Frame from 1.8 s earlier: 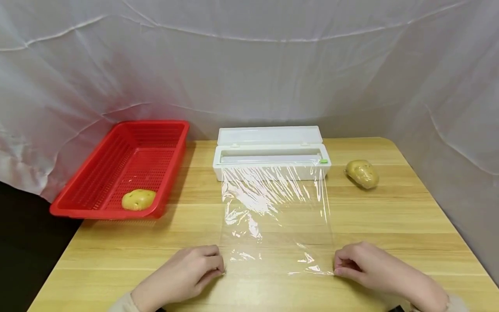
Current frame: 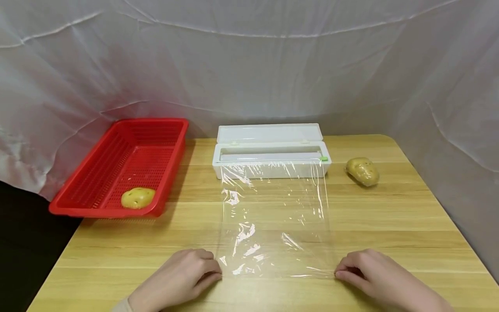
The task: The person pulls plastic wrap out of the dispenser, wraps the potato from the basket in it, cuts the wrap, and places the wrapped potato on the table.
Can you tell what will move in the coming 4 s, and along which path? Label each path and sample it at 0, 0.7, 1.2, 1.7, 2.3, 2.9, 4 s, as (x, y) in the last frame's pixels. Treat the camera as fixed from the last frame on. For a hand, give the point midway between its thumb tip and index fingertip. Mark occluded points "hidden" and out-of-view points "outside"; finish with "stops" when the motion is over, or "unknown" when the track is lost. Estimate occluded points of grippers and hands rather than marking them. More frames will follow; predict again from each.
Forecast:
left hand: (221, 279) (218, 285) (214, 283) (217, 279) (213, 270) (186, 230) (148, 174)
right hand: (337, 277) (331, 274) (335, 283) (332, 277) (330, 272) (332, 264) (338, 259)

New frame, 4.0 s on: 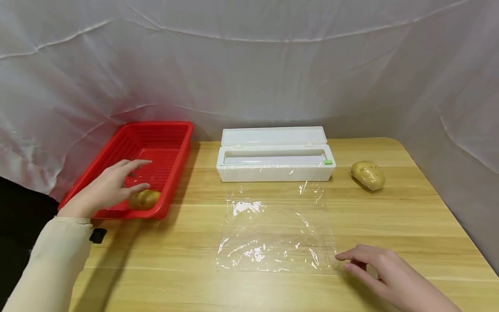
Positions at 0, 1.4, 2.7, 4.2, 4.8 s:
yellow potato: (145, 199) (148, 200) (169, 175) (280, 219) (280, 224)
left hand: (153, 176) (155, 201) (179, 178) (287, 221) (287, 225)
right hand: (341, 263) (345, 263) (345, 244) stops

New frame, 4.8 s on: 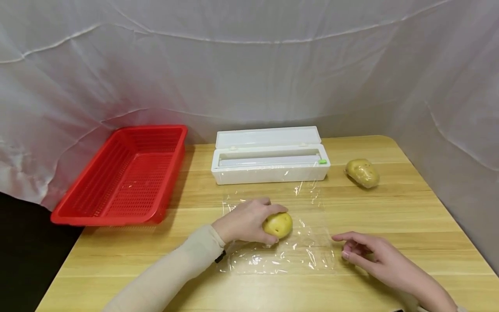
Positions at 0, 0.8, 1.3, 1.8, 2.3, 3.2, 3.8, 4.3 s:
clear plastic wrap sheet: (296, 221) (296, 221) (296, 221) (296, 221) (296, 221) (270, 218) (271, 219) (272, 214)
yellow potato: (276, 225) (277, 237) stops
left hand: (283, 226) (284, 239) (284, 241) (281, 241) (240, 248) (217, 276) (217, 276) (219, 258)
right hand: (339, 246) (339, 248) (338, 250) (336, 248) (339, 268) (339, 275) (334, 276) (339, 259)

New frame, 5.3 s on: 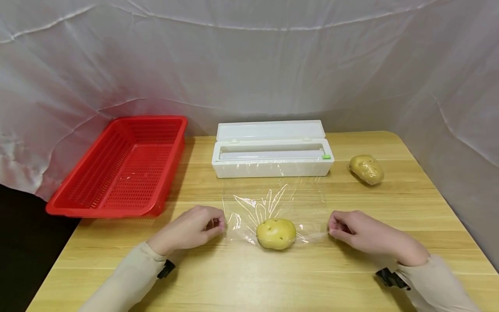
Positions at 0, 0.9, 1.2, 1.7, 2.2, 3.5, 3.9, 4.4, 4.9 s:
clear plastic wrap sheet: (275, 208) (276, 208) (275, 208) (274, 206) (273, 203) (272, 194) (273, 191) (272, 187) (273, 186)
yellow potato: (276, 234) (276, 234) (276, 234) (276, 234) (276, 229) (275, 215) (274, 210) (274, 203) (273, 201)
left hand: (224, 232) (220, 234) (238, 234) (266, 236) (265, 228) (268, 213) (268, 207) (265, 195) (263, 193)
right hand: (331, 232) (334, 231) (310, 236) (287, 234) (285, 227) (287, 209) (284, 209) (284, 194) (279, 202)

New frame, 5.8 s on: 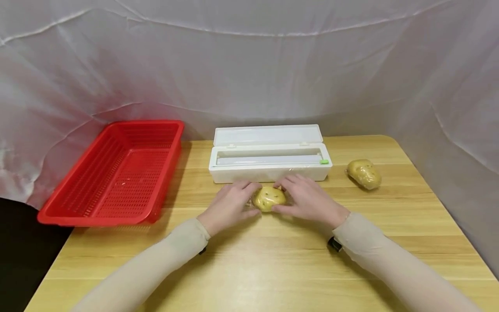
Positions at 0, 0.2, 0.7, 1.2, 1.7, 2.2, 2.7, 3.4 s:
left hand: (263, 200) (263, 197) (264, 193) (263, 194) (259, 198) (257, 199) (255, 194) (282, 176)
right hand: (274, 198) (274, 195) (275, 194) (276, 196) (281, 197) (283, 198) (287, 196) (327, 170)

